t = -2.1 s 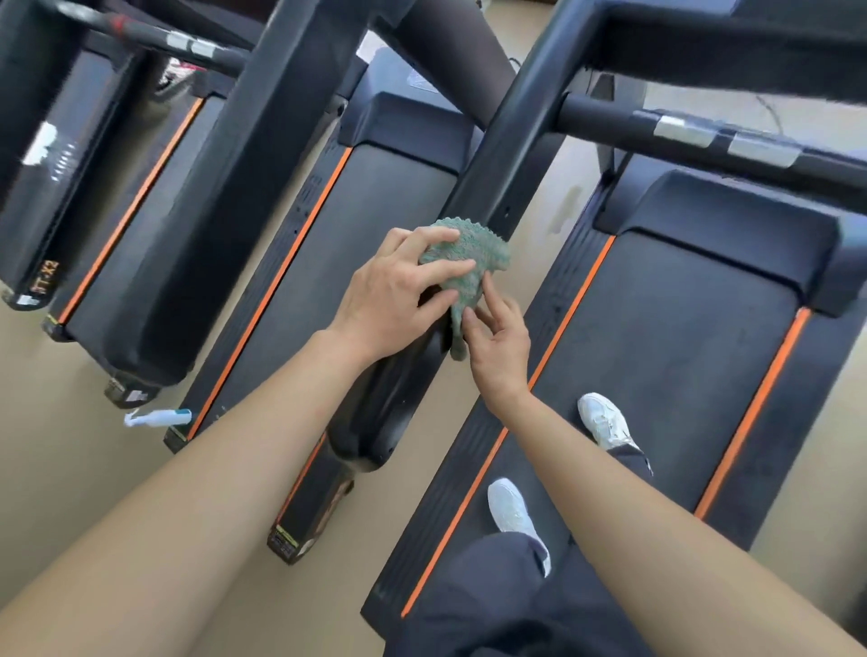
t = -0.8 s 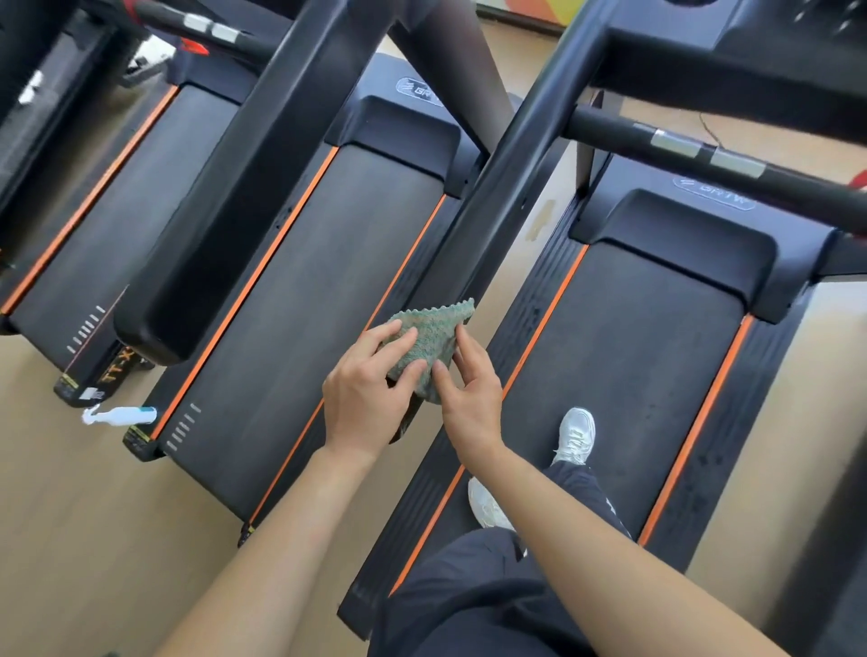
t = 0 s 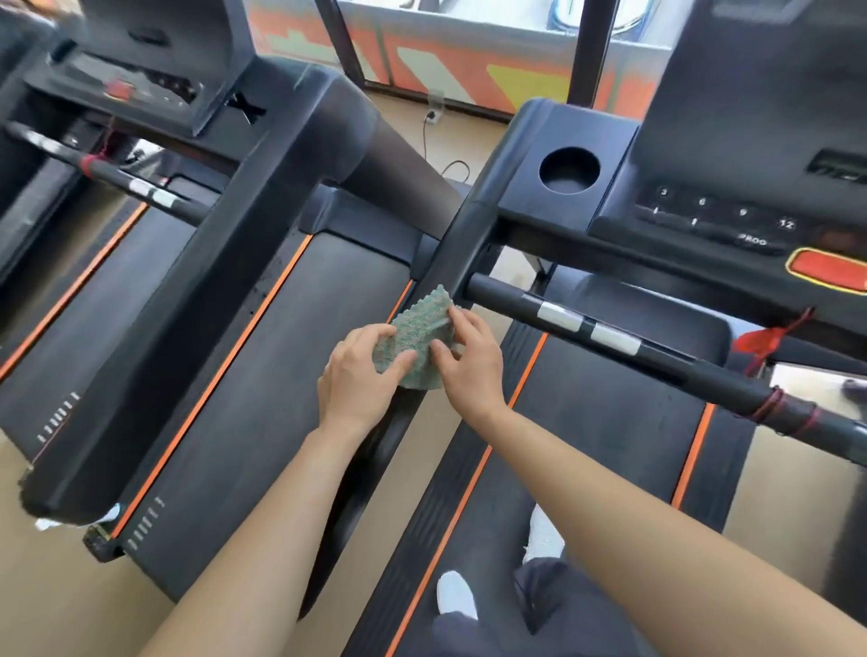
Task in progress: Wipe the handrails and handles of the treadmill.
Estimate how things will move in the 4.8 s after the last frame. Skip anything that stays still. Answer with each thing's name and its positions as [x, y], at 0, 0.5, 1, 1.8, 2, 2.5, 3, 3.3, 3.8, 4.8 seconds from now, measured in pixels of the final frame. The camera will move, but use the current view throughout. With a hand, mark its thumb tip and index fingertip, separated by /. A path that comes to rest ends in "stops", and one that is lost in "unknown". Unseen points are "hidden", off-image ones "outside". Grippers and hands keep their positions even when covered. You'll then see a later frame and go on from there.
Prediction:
green cleaning cloth: [419, 337] [444, 305] [511, 138] [525, 158] [535, 133] [590, 132] [550, 193] [524, 226] [504, 309] [712, 386]
left hand: [409, 351]/[395, 332] [421, 295]/[420, 293] [478, 112]/[478, 101] [507, 187]/[508, 147] [528, 153]/[530, 116] [563, 150]/[587, 124] [513, 202]/[524, 202] [481, 239]/[483, 240] [485, 295]/[496, 279] [696, 370]/[721, 353]
right hand: [435, 343]/[449, 306] [474, 281]/[475, 277] [565, 122]/[549, 93] [514, 178]/[523, 149] [534, 153]/[547, 117] [589, 162]/[601, 127] [583, 230]/[569, 215] [539, 256]/[537, 264] [506, 312]/[508, 285] [722, 417]/[740, 378]

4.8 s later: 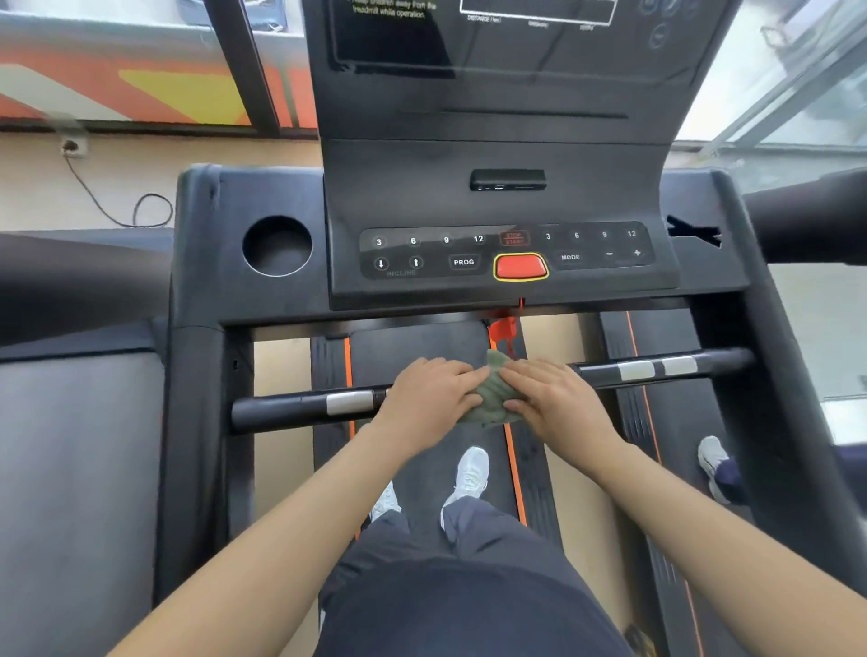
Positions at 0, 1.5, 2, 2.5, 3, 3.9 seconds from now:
green cleaning cloth: [494, 390] [325, 412] [447, 399] [502, 398] [379, 517] [273, 530]
left hand: [479, 387]/[488, 359] [304, 427]/[294, 407] [427, 407]/[429, 394] [498, 414]/[504, 416] [360, 525]/[364, 498] [213, 644]/[166, 610]
right hand: [511, 409]/[508, 374] [338, 413]/[297, 411] [473, 403]/[429, 387] [530, 387]/[521, 389] [381, 531]/[357, 510] [271, 533]/[257, 511]

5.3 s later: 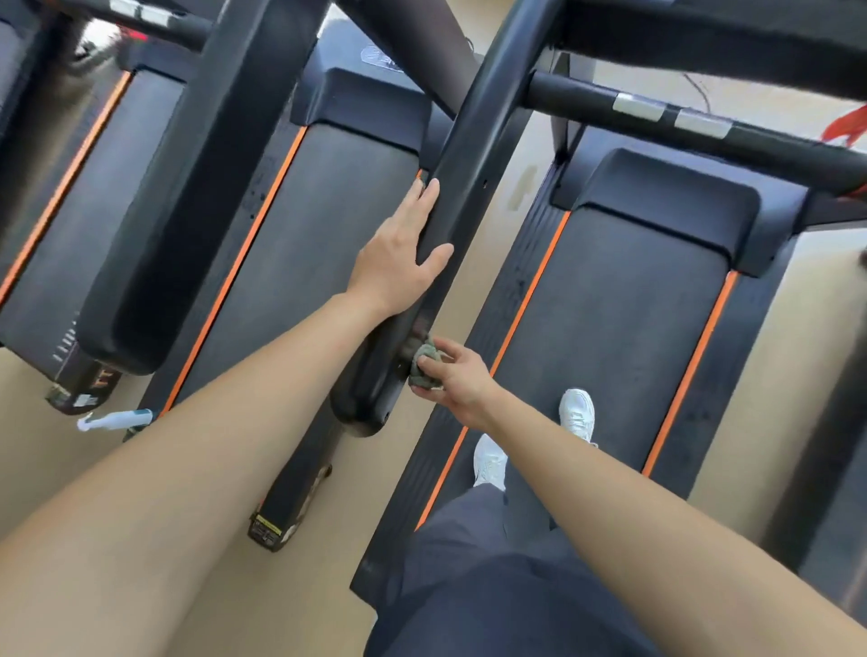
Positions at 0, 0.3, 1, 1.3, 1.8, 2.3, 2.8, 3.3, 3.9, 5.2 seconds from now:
green cleaning cloth: [427, 366] [398, 429] [454, 305] [482, 244] [527, 131] [747, 170] outside outside outside outside
left hand: [446, 242]/[432, 181] [440, 254]/[427, 193] [430, 277]/[417, 225] [430, 275]/[417, 229] [437, 259]/[421, 231] [751, 204]/[755, 154] outside outside [828, 172]/[839, 148] outside
right hand: [417, 364]/[420, 344] [388, 422]/[392, 406] [446, 298]/[447, 290] [475, 235]/[478, 230] [525, 120]/[524, 119] [773, 176]/[774, 187] outside outside outside outside

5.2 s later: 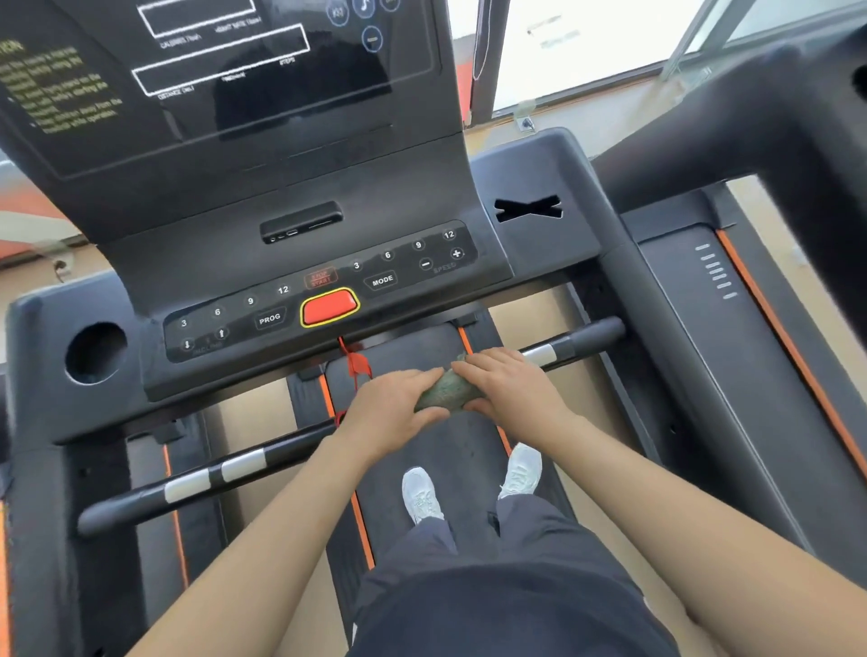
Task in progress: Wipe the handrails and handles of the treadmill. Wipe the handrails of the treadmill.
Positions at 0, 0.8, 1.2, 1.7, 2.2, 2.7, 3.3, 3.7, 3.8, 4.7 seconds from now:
green cleaning cloth: [454, 387] [589, 349] [580, 343] [539, 356] [428, 399] [416, 406] [564, 222] [547, 204] [547, 195] [602, 264]
left hand: [446, 406]/[444, 365] [573, 341]/[593, 326] [621, 325]/[603, 317] [555, 355]/[536, 354] [415, 414]/[411, 403] [395, 382]/[413, 381] [498, 196]/[521, 191] [555, 222]/[532, 190] [554, 208]/[531, 173] [606, 280]/[618, 230]
right hand: [474, 417]/[462, 373] [574, 407]/[583, 375] [612, 348]/[606, 332] [532, 368]/[539, 351] [418, 422]/[417, 405] [447, 375]/[465, 375] [625, 203]/[633, 185] [562, 229]/[561, 198] [560, 209]/[557, 178] [604, 300]/[643, 247]

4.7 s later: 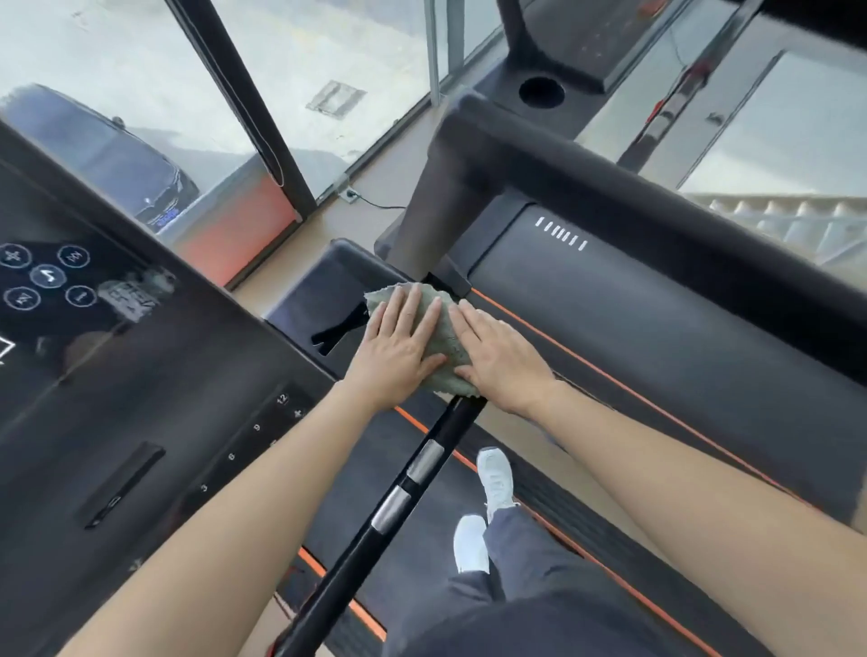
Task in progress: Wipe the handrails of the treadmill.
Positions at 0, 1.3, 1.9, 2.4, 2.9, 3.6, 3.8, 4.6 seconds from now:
green cleaning cloth: [433, 339] [833, 581] [828, 617] [854, 614] [794, 552] [601, 424] [556, 389] [473, 341]
left hand: [443, 353]/[430, 301] [820, 598]/[820, 535] outside/[861, 617] outside/[862, 585] [820, 545]/[782, 514] [606, 410]/[589, 389] [560, 375]/[541, 358] [466, 327]/[465, 320]
right hand: [455, 367]/[457, 306] [855, 611]/[861, 562] outside outside/[860, 578] [791, 528]/[751, 507] [608, 412]/[580, 399] [562, 376]/[534, 363] [486, 359]/[473, 322]

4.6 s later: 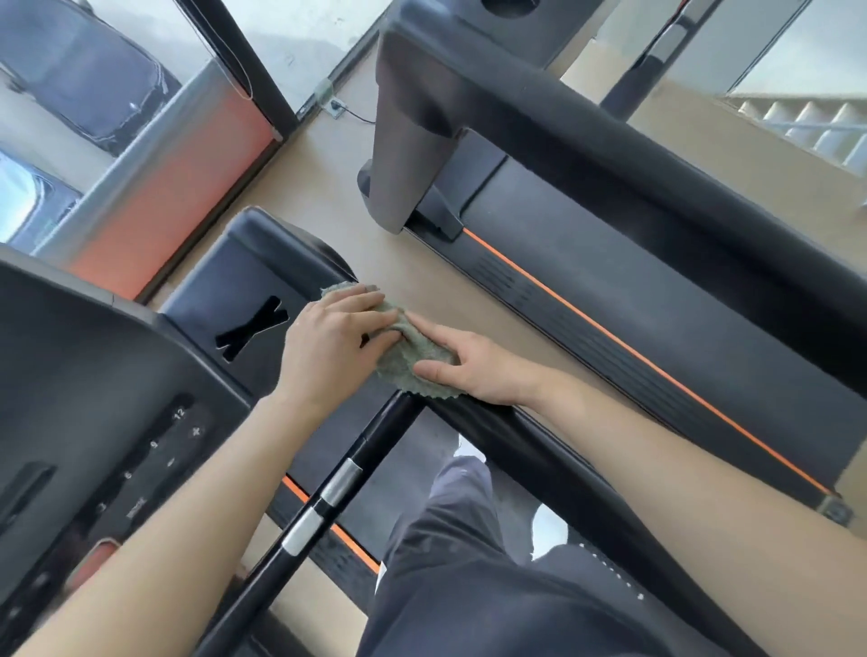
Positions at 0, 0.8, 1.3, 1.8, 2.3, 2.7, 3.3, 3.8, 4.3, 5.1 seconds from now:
green cleaning cloth: [402, 345] [594, 512] [571, 507] [480, 436] [501, 458] [634, 571] outside [790, 647] [697, 567] [557, 463]
left hand: [393, 331]/[394, 320] [599, 553]/[570, 502] [570, 534]/[532, 472] [460, 429]/[443, 399] [501, 465]/[474, 430] [645, 587]/[604, 535] outside [807, 647]/[762, 583] [702, 551]/[641, 495] [548, 462]/[500, 424]
right hand: [415, 370]/[408, 318] [624, 577]/[610, 487] [599, 531]/[562, 479] [498, 459]/[454, 419] [526, 489]/[480, 444] [662, 604]/[618, 555] outside/[820, 647] [813, 628]/[771, 608] [706, 547]/[674, 519] [568, 446]/[532, 413]

